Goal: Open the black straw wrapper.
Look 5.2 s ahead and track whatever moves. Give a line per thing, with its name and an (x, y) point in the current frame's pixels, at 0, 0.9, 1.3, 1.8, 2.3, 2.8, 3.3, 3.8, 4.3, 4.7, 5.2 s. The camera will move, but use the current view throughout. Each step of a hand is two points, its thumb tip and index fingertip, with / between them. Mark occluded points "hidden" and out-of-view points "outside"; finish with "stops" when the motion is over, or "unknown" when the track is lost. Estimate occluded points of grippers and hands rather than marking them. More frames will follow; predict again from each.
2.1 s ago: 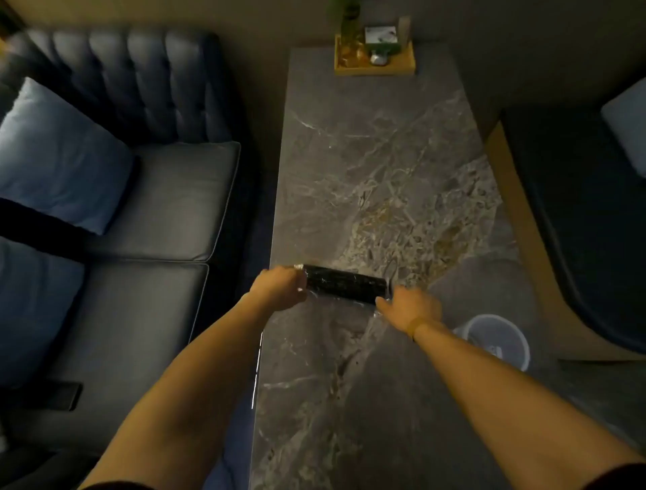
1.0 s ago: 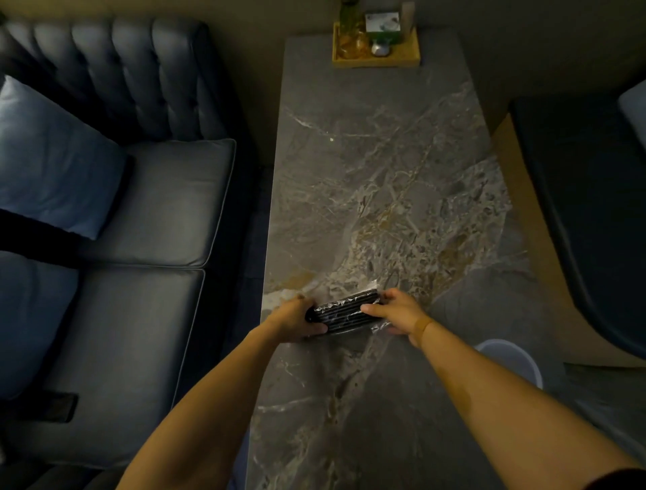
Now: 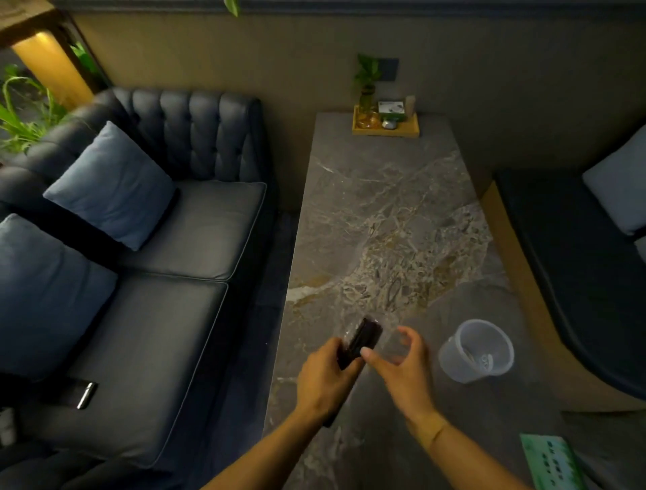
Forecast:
bundle of black straws: (350, 364) (438, 421) (440, 423) (433, 422) (396, 401) (391, 411) (393, 417) (376, 412) (366, 407) (379, 351) (384, 347)
clear plastic wrapper: (350, 362) (436, 417) (435, 410) (424, 405) (396, 396) (391, 402) (393, 410) (398, 407) (393, 410) (397, 379) (395, 378)
left hand: (364, 357)/(352, 359) (394, 365)/(408, 322) (375, 317)/(384, 320) (371, 322)/(384, 322) (369, 334)/(367, 335) (374, 334)/(374, 338) (385, 347)/(382, 345) (367, 336)/(371, 340) (380, 342)/(382, 347) (377, 326)/(360, 304) (403, 332)/(385, 318)
right hand: (360, 353)/(389, 332) (406, 371)/(390, 354) (405, 390)/(390, 366) (400, 389)/(384, 370) (373, 395)/(380, 321) (384, 360)/(387, 353) (394, 345)/(394, 354) (419, 340)/(413, 346) (403, 329)/(398, 323) (396, 326)/(394, 329) (391, 316)/(380, 328)

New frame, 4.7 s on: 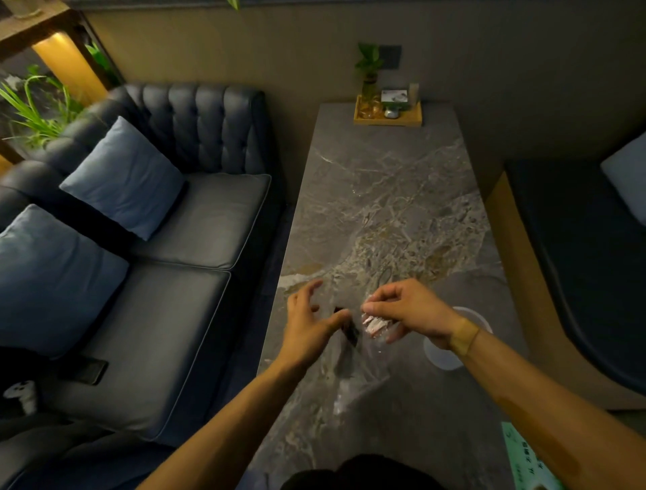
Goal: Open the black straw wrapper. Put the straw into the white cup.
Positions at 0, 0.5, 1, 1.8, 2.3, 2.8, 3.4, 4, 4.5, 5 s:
bundle of black straws: (346, 331) (350, 328) (355, 324) (357, 317) (358, 312) (364, 313) (363, 322) (367, 338) (377, 328) (388, 307)
clear plastic wrapper: (361, 359) (357, 357) (353, 327) (349, 326) (347, 327) (362, 323) (393, 334) (406, 347) (403, 337) (418, 311)
left hand: (348, 308)/(334, 288) (369, 313)/(353, 300) (313, 289)/(317, 291) (349, 295)/(351, 291) (304, 311)/(313, 315) (316, 331)/(328, 325) (306, 325)/(308, 323) (309, 324)/(312, 325) (316, 296)/(317, 298) (349, 264)/(343, 260)
right hand: (364, 308)/(364, 311) (358, 298)/(349, 310) (398, 280)/(397, 294) (343, 264)/(371, 301) (350, 282)/(353, 287) (378, 250)/(378, 253) (479, 288)/(477, 290) (496, 310)/(490, 309) (492, 305)/(487, 306) (497, 302)/(494, 304)

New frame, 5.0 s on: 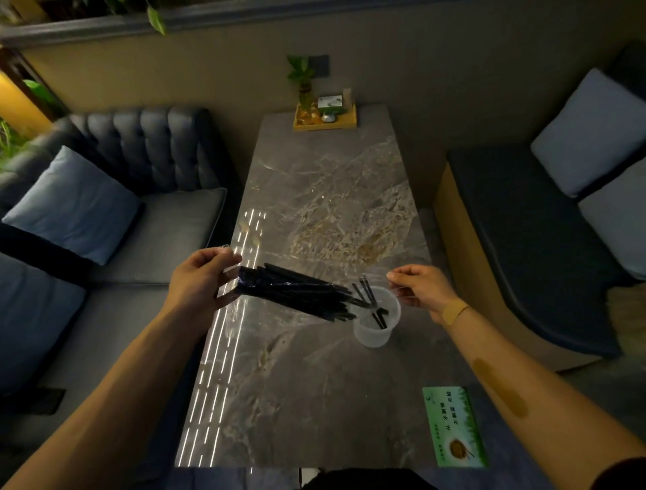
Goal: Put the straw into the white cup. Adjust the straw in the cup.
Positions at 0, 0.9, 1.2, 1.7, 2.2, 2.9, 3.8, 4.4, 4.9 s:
bundle of black straws: (298, 293) (336, 291) (352, 294) (375, 298) stops
clear plastic wrapper: (311, 291) (339, 273) (347, 266) (360, 258) (372, 254) (376, 245) (375, 229) (251, 261) (252, 380)
left hand: (237, 254)/(232, 252) (290, 214)/(287, 217) (306, 204)/(302, 207) (336, 193)/(334, 196) (364, 189)/(361, 192) (374, 180)/(375, 183) (373, 148)/(373, 153) (160, 229)/(158, 231) (175, 412)/(177, 414)
right hand: (388, 275)/(387, 277) (407, 289)/(409, 290) (411, 288)/(411, 289) (410, 294)/(409, 295) (409, 298)/(406, 300) (405, 300)/(402, 303) (400, 292)/(400, 294) (340, 245)/(338, 246) (283, 312)/(283, 310)

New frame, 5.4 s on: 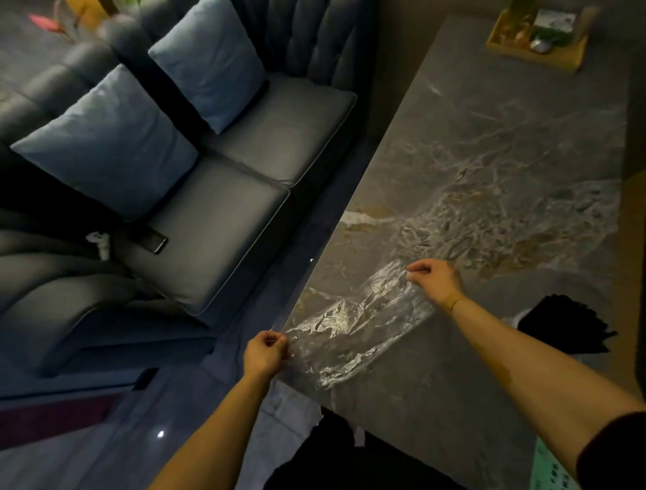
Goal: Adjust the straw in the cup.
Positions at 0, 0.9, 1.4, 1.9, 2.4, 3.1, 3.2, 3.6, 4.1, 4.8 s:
bundle of black straws: (563, 325) (563, 325) (563, 325) (563, 325) (564, 327) (569, 332) (567, 334) (570, 344) (545, 336) (562, 344)
left hand: (283, 342)/(284, 345) (379, 330)/(379, 321) (476, 353)/(468, 331) (553, 358)/(516, 297) (588, 360)/(544, 296) (605, 372)/(567, 313) (600, 364)/(563, 310) (614, 391)/(587, 313) (599, 353)/(570, 313) (594, 334)/(579, 294)
right hand: (407, 277)/(406, 272) (464, 356)/(465, 345) (602, 437)/(602, 419) (593, 394)/(616, 344) (551, 346)/(574, 297) (550, 326)/(561, 317) (549, 327)/(560, 319) (543, 341)/(553, 325) (535, 343)/(539, 321) (535, 376)/(568, 322)

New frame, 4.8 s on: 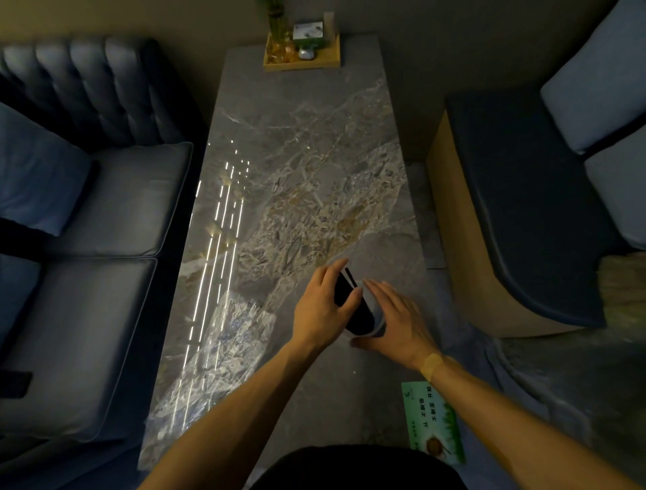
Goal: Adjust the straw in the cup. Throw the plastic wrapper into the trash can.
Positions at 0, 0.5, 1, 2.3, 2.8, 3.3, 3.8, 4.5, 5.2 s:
bundle of black straws: (353, 305) (353, 307) (352, 307) (340, 302) stops
clear plastic wrapper: (214, 364) (214, 364) (214, 364) (214, 364) (214, 364) (212, 372) (215, 369) (198, 373) (268, 469)
left hand: (361, 288)/(348, 259) (347, 283)/(343, 280) (347, 281)/(339, 268) (161, 465)/(166, 457) (150, 422)/(141, 405) (181, 396)/(177, 382) (177, 394)/(179, 393) (166, 405)/(168, 405) (231, 449)/(241, 433)
right hand: (349, 342)/(368, 280) (350, 341)/(366, 279) (351, 344)/(367, 276) (277, 398)/(281, 380) (254, 364)/(278, 340) (252, 341)/(265, 345) (258, 323)/(260, 327) (232, 362)/(235, 357) (301, 484)/(306, 476)

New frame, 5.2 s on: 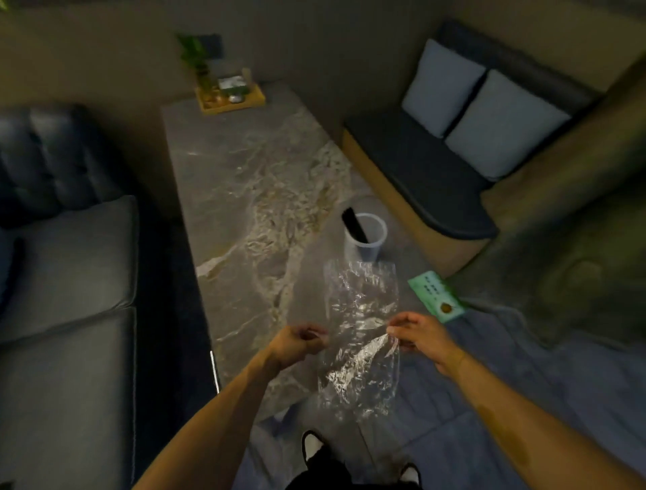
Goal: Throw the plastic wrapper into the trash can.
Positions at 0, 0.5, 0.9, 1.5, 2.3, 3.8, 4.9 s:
clear plastic wrapper: (359, 338) (520, 424) outside outside outside outside outside
left hand: (326, 343)/(326, 336) (485, 408)/(487, 405) outside outside outside outside outside
right hand: (387, 331)/(388, 326) (572, 446)/(573, 440) outside outside outside outside outside

